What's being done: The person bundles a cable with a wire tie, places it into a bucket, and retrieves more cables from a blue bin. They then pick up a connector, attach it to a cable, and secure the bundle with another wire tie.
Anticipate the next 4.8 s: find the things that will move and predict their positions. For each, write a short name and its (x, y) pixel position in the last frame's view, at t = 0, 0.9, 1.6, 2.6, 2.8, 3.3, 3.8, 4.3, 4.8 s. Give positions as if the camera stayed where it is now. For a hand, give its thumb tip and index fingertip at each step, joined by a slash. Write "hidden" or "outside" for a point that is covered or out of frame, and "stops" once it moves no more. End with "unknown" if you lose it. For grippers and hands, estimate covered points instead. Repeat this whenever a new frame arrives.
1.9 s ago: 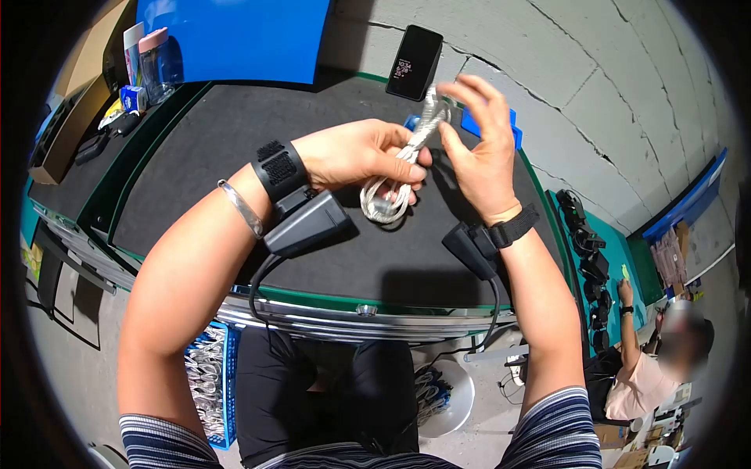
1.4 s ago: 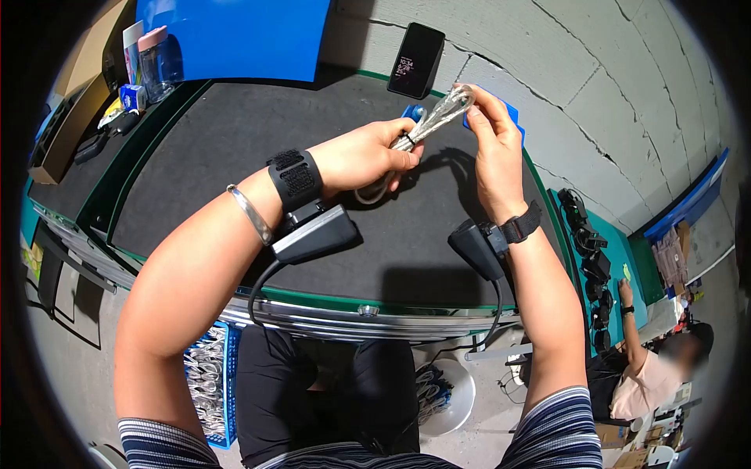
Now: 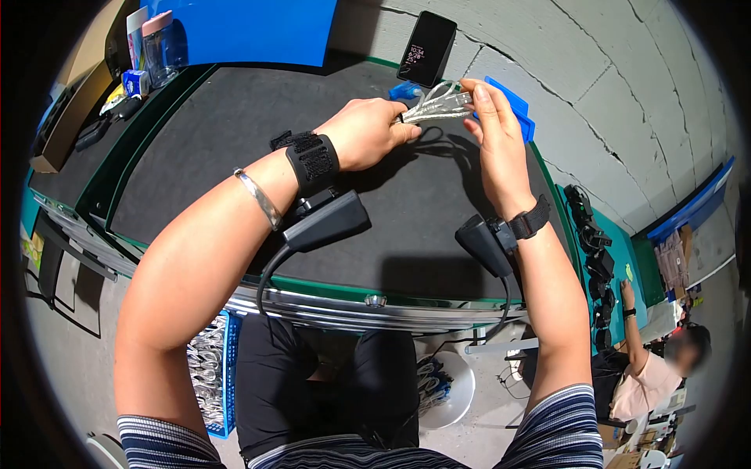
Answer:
bundled silver cable with blue plug: (406, 117) (412, 130) (408, 126) (408, 127) (412, 129) (420, 126) (438, 135) (431, 124) (420, 117)
left hand: (419, 128)/(399, 129) (422, 157)/(400, 145) (408, 144)/(405, 125) (405, 140)/(399, 127) (411, 148)/(404, 140) (404, 165)/(401, 142) (435, 185)/(423, 167) (410, 162)/(404, 150) (396, 145)/(388, 133)
right hand: (486, 89)/(463, 83) (472, 101)/(442, 106) (472, 98)/(439, 105) (480, 95)/(451, 108) (473, 97)/(441, 108) (487, 93)/(454, 103) (499, 87)/(470, 95) (505, 87)/(460, 103) (485, 89)/(451, 105)

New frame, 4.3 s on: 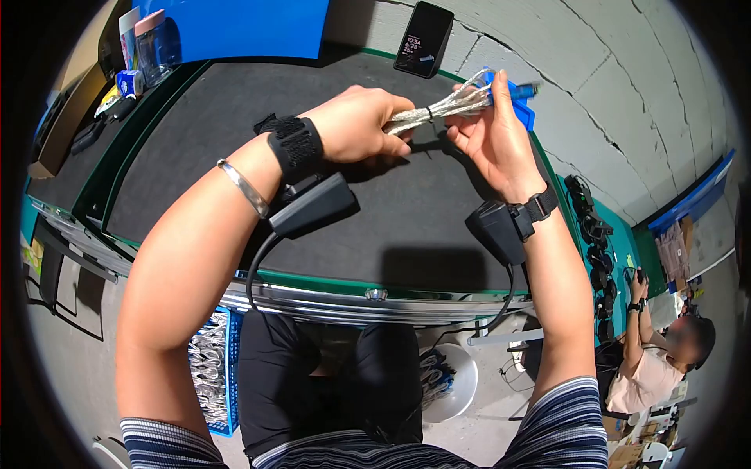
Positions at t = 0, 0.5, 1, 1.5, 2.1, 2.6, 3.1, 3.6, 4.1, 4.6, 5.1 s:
bundled silver cable with blue plug: (429, 113) (418, 105) (409, 103) (416, 105) (412, 103) (419, 106) (406, 119) (405, 121) (410, 115) (414, 124) (425, 130)
left hand: (409, 152)/(402, 140) (394, 135)/(385, 123) (405, 138)/(394, 132) (420, 145)/(401, 136) (404, 138)/(395, 123) (413, 145)/(407, 127) (396, 154)/(394, 140) (394, 155)/(389, 140) (413, 126)/(388, 133) (411, 145)/(389, 134) (426, 171)/(411, 156)
right hand: (505, 74)/(458, 91) (484, 76)/(450, 93) (484, 77)/(454, 76) (489, 79)/(463, 78) (513, 71)/(470, 82) (495, 77)/(469, 83) (474, 87)/(446, 98) (464, 99)/(440, 102) (470, 100)/(450, 89) (475, 88)/(444, 98) (482, 85)/(451, 94)

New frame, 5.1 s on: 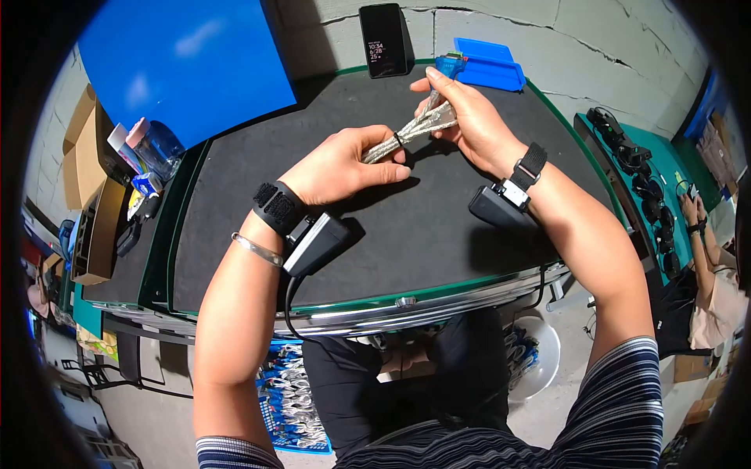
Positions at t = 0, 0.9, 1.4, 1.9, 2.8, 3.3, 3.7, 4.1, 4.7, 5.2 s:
bundled silver cable with blue plug: (399, 138) (391, 125) (383, 123) (389, 132) (391, 129) (393, 125) (388, 116) (392, 120) (406, 120) (382, 109)
left hand: (410, 178)/(397, 167) (387, 153)/(374, 151) (372, 151)/(357, 140) (381, 156)/(366, 144) (386, 145)/(378, 159) (394, 143)/(384, 152) (376, 141)/(367, 129) (388, 151)/(381, 143) (414, 147)/(415, 154) (377, 136)/(372, 115)
right hand: (433, 71)/(413, 91) (445, 64)/(416, 76) (437, 74)/(414, 83) (426, 89)/(416, 95) (437, 80)/(416, 92) (443, 72)/(414, 86) (436, 69)/(425, 78) (436, 74)/(423, 89) (439, 71)/(427, 81) (456, 50)/(413, 73)

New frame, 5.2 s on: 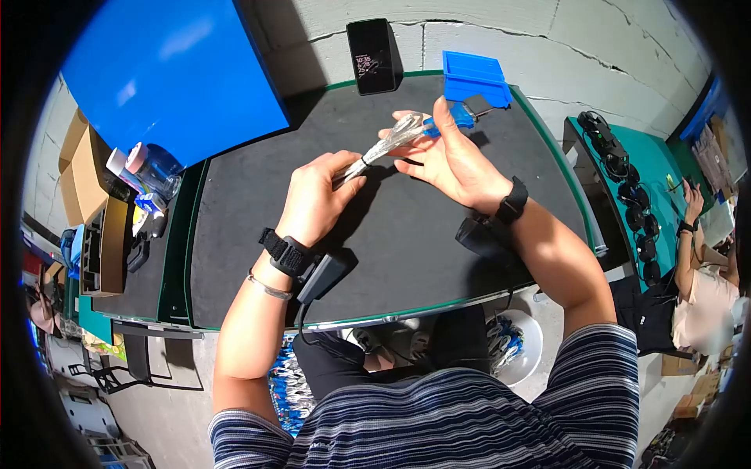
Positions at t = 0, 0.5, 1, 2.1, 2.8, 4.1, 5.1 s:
bundled silver cable with blue plug: (367, 158) (364, 161) (368, 150) (373, 167) (381, 176) (575, 362) (496, 346)
left hand: (364, 182)/(358, 160) (363, 194)/(353, 182) (366, 181)/(352, 162) (356, 183)/(363, 159) (382, 200)/(375, 203) (412, 250)/(418, 234) (446, 278)/(435, 234)
right hand: (436, 101)/(396, 119) (430, 113)/(395, 103) (426, 112)/(405, 124) (423, 110)/(401, 129) (427, 115)/(409, 117) (582, 349)/(590, 332) (505, 334)/(506, 335)

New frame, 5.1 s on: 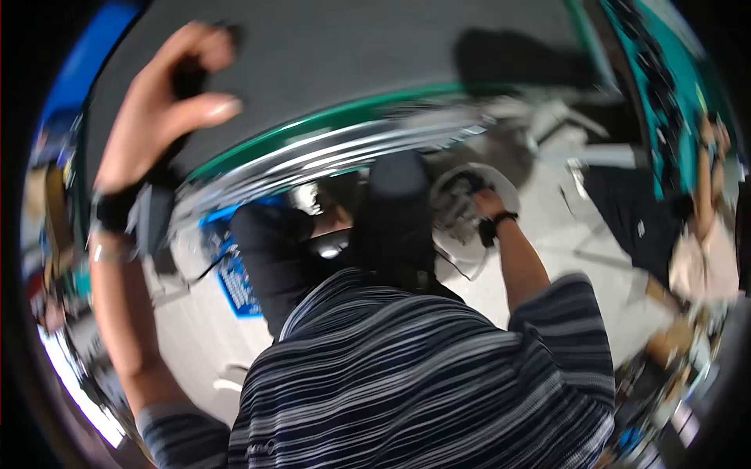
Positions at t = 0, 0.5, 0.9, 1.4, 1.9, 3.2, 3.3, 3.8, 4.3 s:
bundled silver cable with blue plug: hidden hidden hidden hidden hidden hidden (251, 272) (191, 322) (79, 301)
bundled silver cable with blue plug: hidden hidden hidden hidden hidden hidden (255, 276) (184, 319) (58, 254)
left hand: (232, 116)/(222, 54) (173, 254)/(169, 243) (254, 292)/(256, 293) (272, 282)/(277, 285) (256, 268)/(262, 282) (254, 266)/(263, 273) (248, 271)/(255, 278) (182, 323)/(183, 324) (86, 310)/(76, 301)
right hand: (472, 196)/(474, 196) (404, 245)/(388, 208) (146, 237)/(113, 210) (151, 226)/(108, 211) (151, 223)/(107, 202) (152, 232)/(106, 214) (152, 234)/(105, 215) (147, 245)/(97, 231) (64, 299)/(68, 265)

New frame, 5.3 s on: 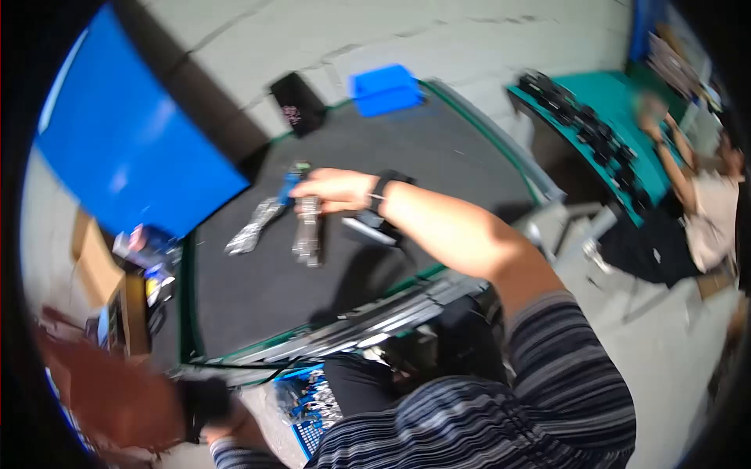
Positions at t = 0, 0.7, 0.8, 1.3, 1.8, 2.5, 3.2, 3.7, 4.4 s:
bundled silver cable with blue plug: (309, 219) (311, 219) (310, 220) (313, 222) (322, 205) (304, 211) (282, 170) (333, 143) (326, 122)
small green and metal connector: (302, 168) (303, 169) (303, 169) (299, 171) (271, 179) (228, 169) (232, 185) (266, 185) (232, 180)
left hand: (201, 209)/(186, 166) (260, 421)/(264, 420) (250, 444)/(253, 451) outside unknown
right hand: (292, 194)/(294, 201) (299, 194)/(301, 201) (299, 195)/(302, 201) (297, 194)/(299, 201) (303, 181)/(304, 186) (283, 181)/(274, 188) (274, 181)/(272, 177) (292, 151)/(281, 163) (331, 109)/(326, 119)

